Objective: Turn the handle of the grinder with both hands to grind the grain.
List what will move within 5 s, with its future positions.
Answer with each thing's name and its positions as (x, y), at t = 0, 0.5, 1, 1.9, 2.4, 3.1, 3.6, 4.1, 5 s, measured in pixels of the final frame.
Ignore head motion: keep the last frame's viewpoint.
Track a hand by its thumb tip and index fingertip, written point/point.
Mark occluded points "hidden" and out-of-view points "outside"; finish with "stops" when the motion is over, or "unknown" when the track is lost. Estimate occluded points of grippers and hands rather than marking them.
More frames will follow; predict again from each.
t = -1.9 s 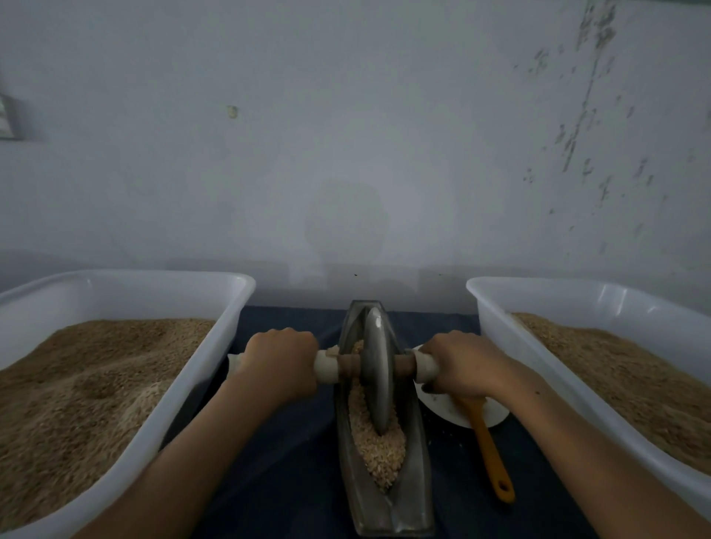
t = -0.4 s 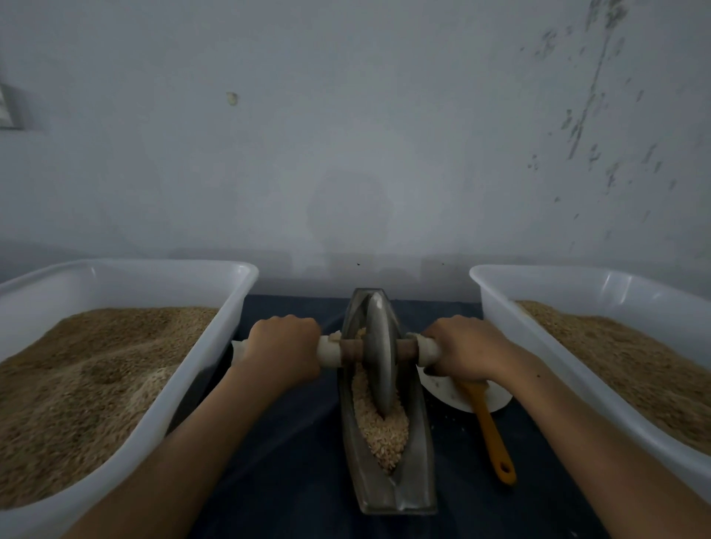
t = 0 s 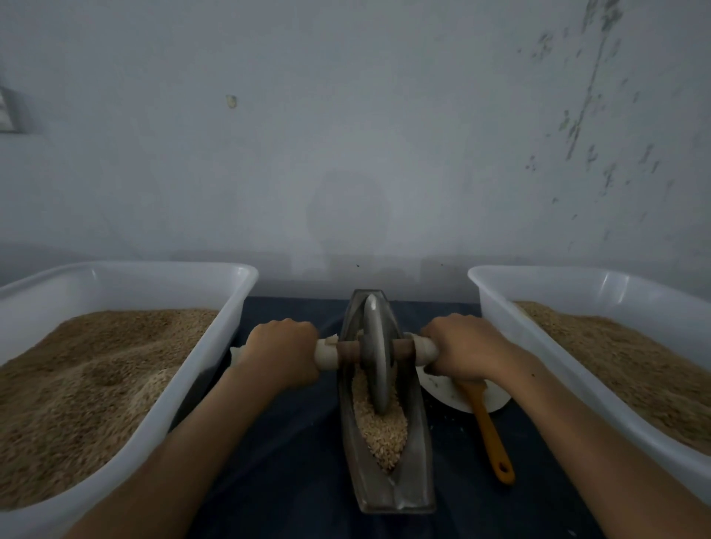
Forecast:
left hand: (315, 360)/(310, 345) (323, 340)/(317, 334) (316, 364)/(310, 348) (316, 354)/(311, 344) (314, 358)/(310, 345) (315, 373)/(312, 354) (323, 339)/(317, 333) (315, 358)/(310, 344) (315, 360)/(310, 345)
right hand: (422, 363)/(423, 358) (417, 340)/(423, 343) (428, 375)/(423, 361) (421, 347)/(424, 349) (426, 373)/(425, 360) (425, 366)/(423, 359) (418, 346)/(426, 350) (425, 375)/(424, 362) (421, 354)/(425, 353)

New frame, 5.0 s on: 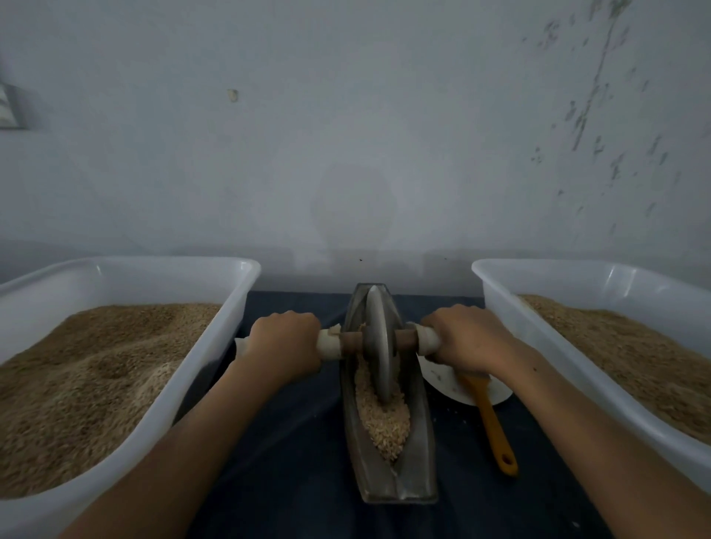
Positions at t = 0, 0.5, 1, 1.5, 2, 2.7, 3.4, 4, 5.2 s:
left hand: (318, 353)/(313, 339) (317, 361)/(313, 342) (319, 341)/(316, 331) (319, 345)/(316, 335) (317, 359)/(313, 340) (317, 354)/(313, 342) (318, 354)/(312, 340) (323, 338)/(318, 332) (317, 354)/(312, 338)
right hand: (424, 347)/(428, 346) (432, 372)/(429, 356) (424, 343)/(429, 346) (424, 346)/(428, 346) (431, 372)/(430, 357) (431, 359)/(431, 354) (431, 351)/(432, 348) (427, 331)/(430, 334) (435, 370)/(434, 357)

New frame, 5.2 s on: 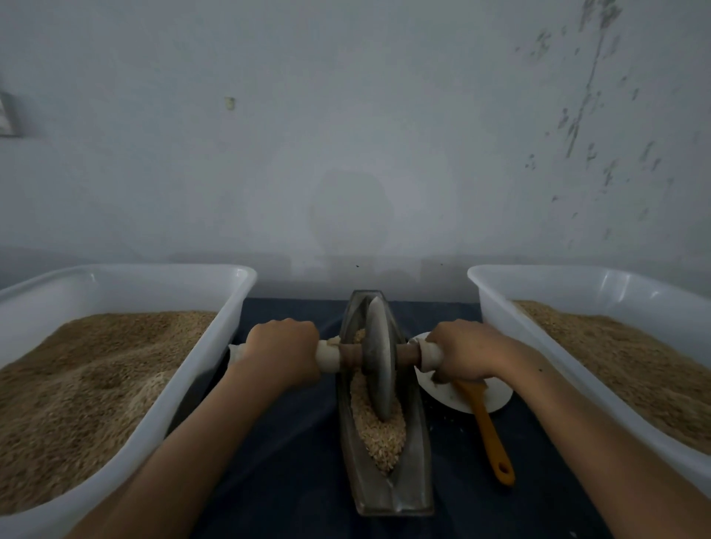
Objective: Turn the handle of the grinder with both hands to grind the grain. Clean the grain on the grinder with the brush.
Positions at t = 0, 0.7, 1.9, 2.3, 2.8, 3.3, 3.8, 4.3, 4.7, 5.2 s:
metal grinding wheel with white-wrapped handles: (380, 356) (380, 359) (379, 344) (379, 358) (374, 347) (371, 350) (372, 350) (372, 351) (371, 346) (359, 303)
orange-handled brush: (485, 423) (485, 423) (485, 423) (485, 423) (485, 423) (485, 423) (485, 423) (486, 428) (471, 408) (490, 341)
left hand: (312, 362)/(308, 346) (311, 367)/(308, 346) (322, 338)/(318, 327) (313, 367)/(309, 348) (315, 353)/(311, 342) (314, 364)/(308, 354) (321, 369)/(318, 327) (316, 362)/(304, 348) (316, 366)/(302, 358) (310, 332)/(297, 333)
right hand: (432, 377)/(431, 364) (434, 383)/(429, 362) (425, 344)/(427, 349) (431, 378)/(425, 363) (425, 347)/(425, 348) (409, 351)/(422, 347) (445, 362)/(435, 340) (480, 401)/(458, 393) (475, 411)/(442, 390) (469, 327)/(465, 342)

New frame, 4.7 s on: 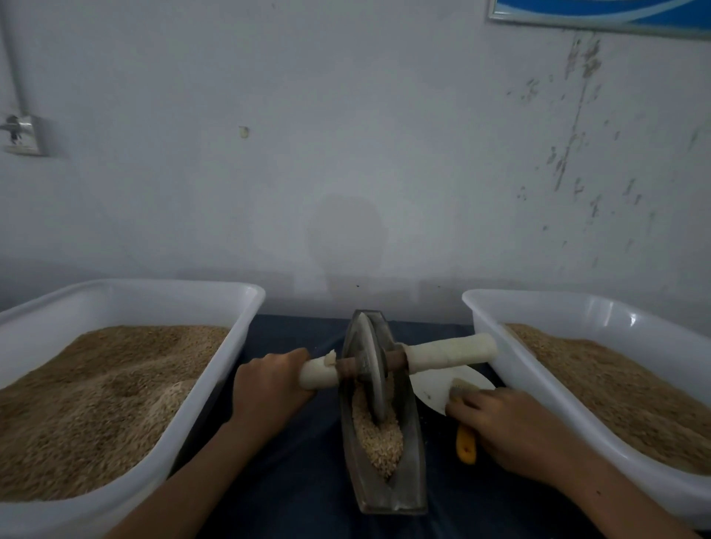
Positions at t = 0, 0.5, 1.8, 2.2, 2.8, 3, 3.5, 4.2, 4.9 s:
metal grinding wheel with white-wrapped handles: (371, 363) (362, 323) (352, 317) (358, 322) (348, 309) stops
orange-handled brush: (463, 425) (479, 360) (420, 362) (406, 371) (403, 342) (393, 333) (403, 331) (392, 329) (397, 338)
left hand: (320, 381)/(307, 373) (315, 348)/(303, 349) (313, 351)/(299, 351) (316, 353)/(305, 353) (312, 346)/(300, 346) (308, 345)/(298, 344) (311, 349)/(301, 347) (305, 350)/(296, 350) (310, 352)/(300, 353)
right hand: (467, 428)/(436, 406) (460, 347)/(457, 361) (414, 335)/(409, 353) (392, 360)/(392, 372) (399, 338)/(394, 335) (390, 330)/(384, 329) (396, 322)/(397, 334) (382, 319)/(396, 344) (385, 335)/(387, 348)

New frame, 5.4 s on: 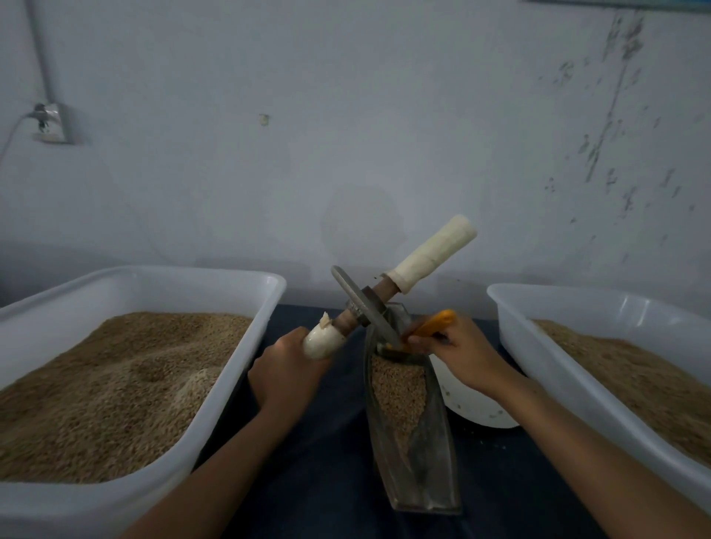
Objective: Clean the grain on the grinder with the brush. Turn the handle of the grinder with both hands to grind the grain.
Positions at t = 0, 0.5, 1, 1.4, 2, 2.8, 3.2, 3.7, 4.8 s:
metal grinding wheel with white-wrapped handles: (366, 306) (367, 307) (366, 308) (372, 315) (378, 318) (401, 334) (396, 351) (401, 354) (400, 362)
orange-handled brush: (417, 332) (463, 323) (470, 320) (506, 323) (503, 431) (505, 437) stops
left hand: (330, 343)/(319, 344) (329, 345)/(320, 346) (330, 346)/(321, 345) (336, 350)/(323, 346) (339, 353)/(326, 347) (344, 337)/(333, 336) (334, 360)/(327, 357) (352, 356)/(349, 336) (344, 362)/(343, 348)
right hand: (409, 337)/(398, 337) (464, 307)/(459, 330) (477, 298)/(471, 326) (507, 309)/(495, 324) (534, 477)/(498, 431) (474, 353)/(460, 332) (444, 348)/(433, 335) (449, 360)/(444, 354) (451, 375)/(445, 369)

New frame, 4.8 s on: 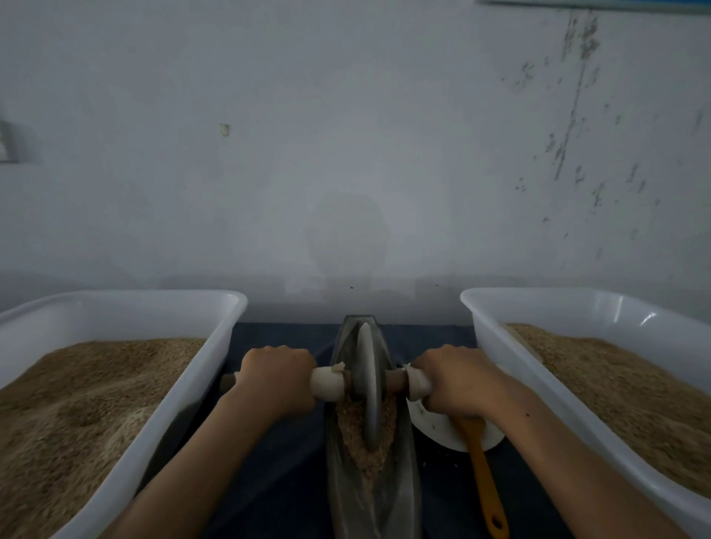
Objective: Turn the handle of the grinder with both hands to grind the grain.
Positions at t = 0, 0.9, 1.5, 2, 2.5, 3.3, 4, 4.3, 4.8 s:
left hand: (308, 386)/(308, 369) (311, 396)/(312, 371) (313, 380)/(312, 358) (298, 374)/(299, 357) (294, 391)/(292, 367) (308, 399)/(302, 372) (308, 388)/(303, 366) (313, 376)/(309, 360) (307, 384)/(305, 365)
right hand: (423, 391)/(417, 385) (423, 400)/(415, 385) (425, 392)/(409, 376) (418, 371)/(404, 358) (416, 405)/(411, 384) (425, 406)/(417, 392) (420, 401)/(414, 390) (413, 379)/(418, 384) (419, 403)/(419, 389)

